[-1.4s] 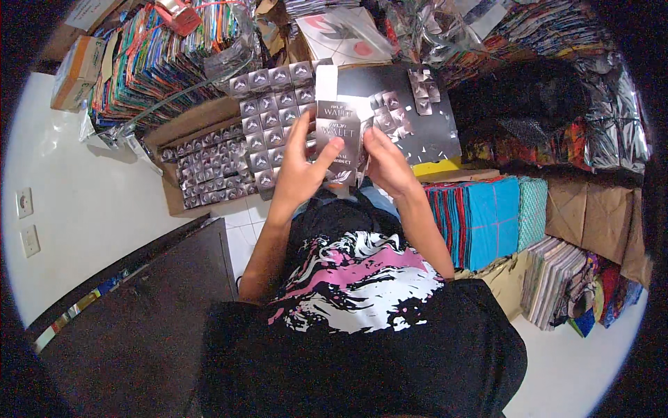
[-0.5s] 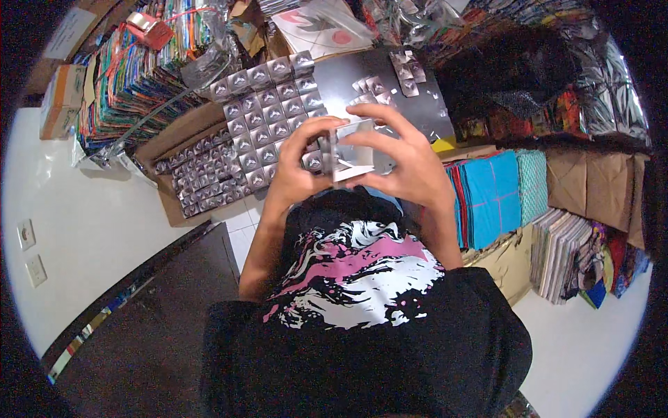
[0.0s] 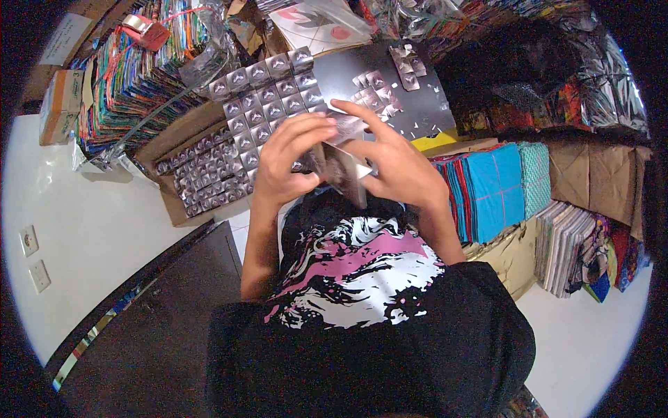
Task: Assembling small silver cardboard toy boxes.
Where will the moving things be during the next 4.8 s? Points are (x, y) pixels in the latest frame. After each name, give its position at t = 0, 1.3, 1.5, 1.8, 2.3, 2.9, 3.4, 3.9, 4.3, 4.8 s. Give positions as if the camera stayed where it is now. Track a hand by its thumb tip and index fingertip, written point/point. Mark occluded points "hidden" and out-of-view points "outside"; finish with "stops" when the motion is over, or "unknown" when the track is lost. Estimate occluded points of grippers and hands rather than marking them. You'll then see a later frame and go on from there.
silver cardboard toy box: (341, 159) (404, 114) (426, 107) (438, 98) (443, 95) (423, 101) (402, 96) (378, 108) (366, 116) (337, 132)
left hand: (324, 164)/(334, 129) (412, 121)/(383, 97) (383, 104)/(366, 98) (313, 112)/(306, 109) (306, 115)/(298, 114) (417, 147)/(404, 116) (407, 102)/(386, 86) (340, 93)/(359, 103) (354, 140)/(350, 83) (344, 155)/(324, 111)
right hand: (357, 174)/(339, 153) (419, 133)/(411, 92) (428, 117)/(424, 89) (442, 105)/(439, 79) (445, 103)/(443, 78) (436, 101)/(432, 76) (415, 92)/(408, 72) (389, 130)/(377, 79) (373, 98)/(352, 89) (346, 136)/(349, 120)

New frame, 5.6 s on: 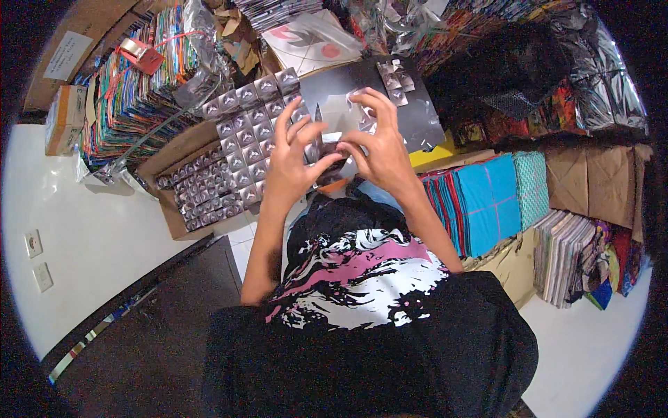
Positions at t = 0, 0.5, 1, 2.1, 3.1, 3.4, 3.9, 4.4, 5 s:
silver cardboard toy box: (332, 148) (380, 133) (396, 134) (346, 141) (338, 175) (349, 167) (376, 146) (399, 131) (411, 144)
left hand: (340, 155)/(322, 123) (363, 142)/(359, 135) (384, 120)/(382, 116) (369, 148)/(327, 129) (321, 180)/(332, 155) (330, 172)/(345, 145) (360, 154)/(382, 136) (378, 143)/(391, 114) (398, 159)/(407, 121)
right hand: (343, 149)/(345, 141) (398, 118)/(393, 100) (414, 129)/(404, 110) (374, 142)/(363, 124) (347, 159)/(344, 150) (357, 155)/(356, 150) (386, 141)/(365, 117) (408, 125)/(407, 108) (422, 132)/(418, 121)

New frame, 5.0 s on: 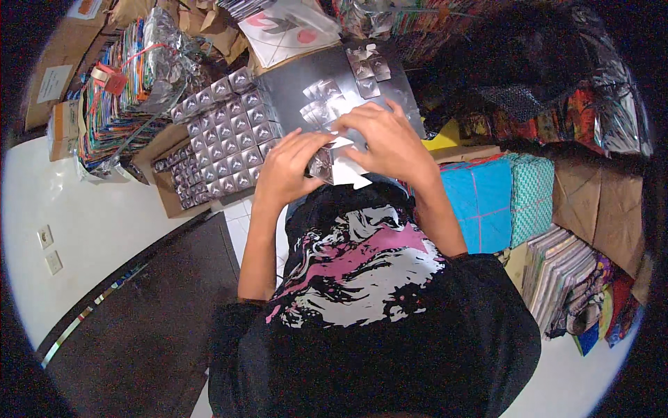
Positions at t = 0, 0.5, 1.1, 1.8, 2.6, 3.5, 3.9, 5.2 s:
silver cardboard toy box: (334, 160) (323, 155) (279, 180) (235, 176) (262, 149) (311, 141) (295, 149) (222, 173)
left hand: (325, 173)/(330, 134) (327, 173)/(314, 135) (284, 198)/(272, 162) (244, 189)/(225, 156) (277, 163)/(242, 141) (314, 161)/(304, 132) (300, 170)/(292, 137) (230, 185)/(212, 162)
right hand: (347, 146)/(344, 132) (342, 150)/(338, 136) (289, 165)/(288, 155) (235, 180)/(236, 162) (255, 170)/(268, 146) (312, 139)/(314, 128) (311, 157)/(305, 139) (236, 187)/(232, 177)

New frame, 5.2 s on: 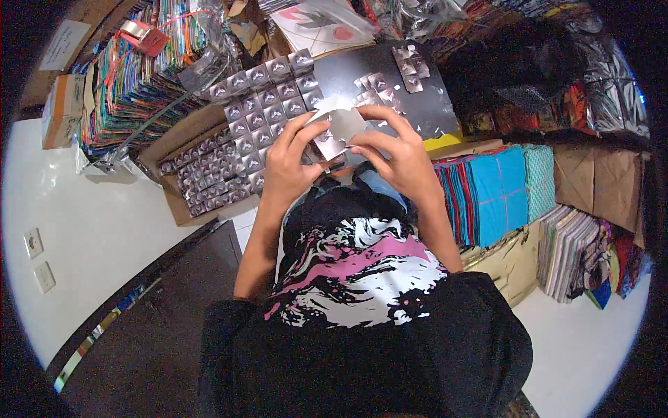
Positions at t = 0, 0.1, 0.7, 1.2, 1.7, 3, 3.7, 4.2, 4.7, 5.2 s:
silver cardboard toy box: (336, 136) (336, 136) (352, 142) (387, 138) (410, 122) (393, 124) (337, 139) (311, 142) (323, 147) (369, 122)
left hand: (333, 154)/(326, 122) (331, 154)/(326, 123) (331, 157)/(348, 136) (374, 154)/(392, 130) (409, 139)/(412, 108) (406, 145)/(390, 103) (340, 130)/(328, 110) (279, 130)/(300, 123) (294, 132)/(301, 116) (349, 106)/(351, 90)
right hand: (357, 151)/(356, 139) (355, 149)/(356, 138) (361, 142)/(365, 135) (398, 135)/(397, 129) (429, 116)/(427, 105) (416, 117)/(414, 105) (391, 111)/(377, 93) (323, 159)/(315, 150) (329, 170)/(323, 165) (378, 149)/(368, 141)

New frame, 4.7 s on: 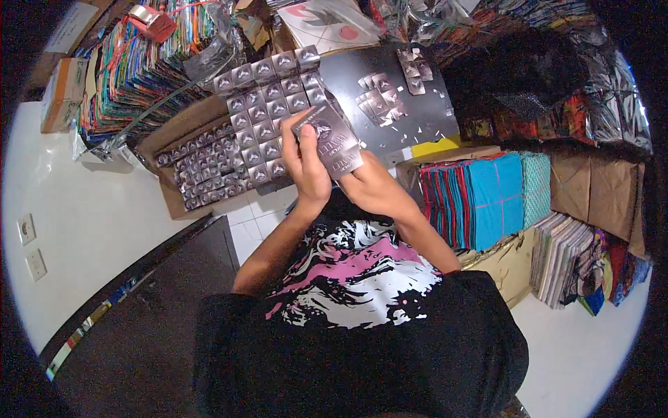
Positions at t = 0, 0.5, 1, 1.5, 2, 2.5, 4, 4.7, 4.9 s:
silver cardboard toy box: (329, 141) (376, 119) (403, 94) (437, 100) (438, 103) (405, 109) (337, 150) (361, 129) (393, 121)
left hand: (301, 124)/(308, 110) (358, 102)/(359, 87) (417, 107)/(374, 61) (450, 118)/(417, 70) (443, 119)/(423, 89) (415, 132)/(383, 86) (346, 176)/(327, 127) (338, 112)/(364, 112) (380, 116)/(375, 92)
right hand: (334, 165)/(328, 160) (383, 146)/(373, 138) (443, 100)/(434, 93) (449, 93)/(443, 71) (453, 97)/(448, 87) (428, 113)/(419, 102) (343, 151)/(336, 122) (375, 143)/(365, 99) (407, 126)/(392, 86)

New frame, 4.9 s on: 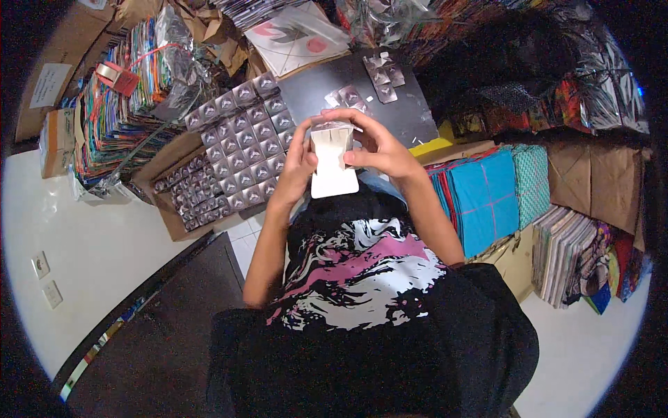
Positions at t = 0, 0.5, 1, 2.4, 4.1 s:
silver cardboard toy box: (332, 153) (355, 142) (339, 129) (261, 181) (395, 131)
left hand: (312, 152)/(320, 119) (350, 130)/(334, 114) (334, 120)/(319, 109) (283, 201)/(255, 158) (406, 149)/(383, 101)
right hand: (341, 159)/(328, 115) (356, 135)/(339, 114) (379, 138)/(365, 106) (287, 173)/(298, 137) (398, 152)/(396, 123)

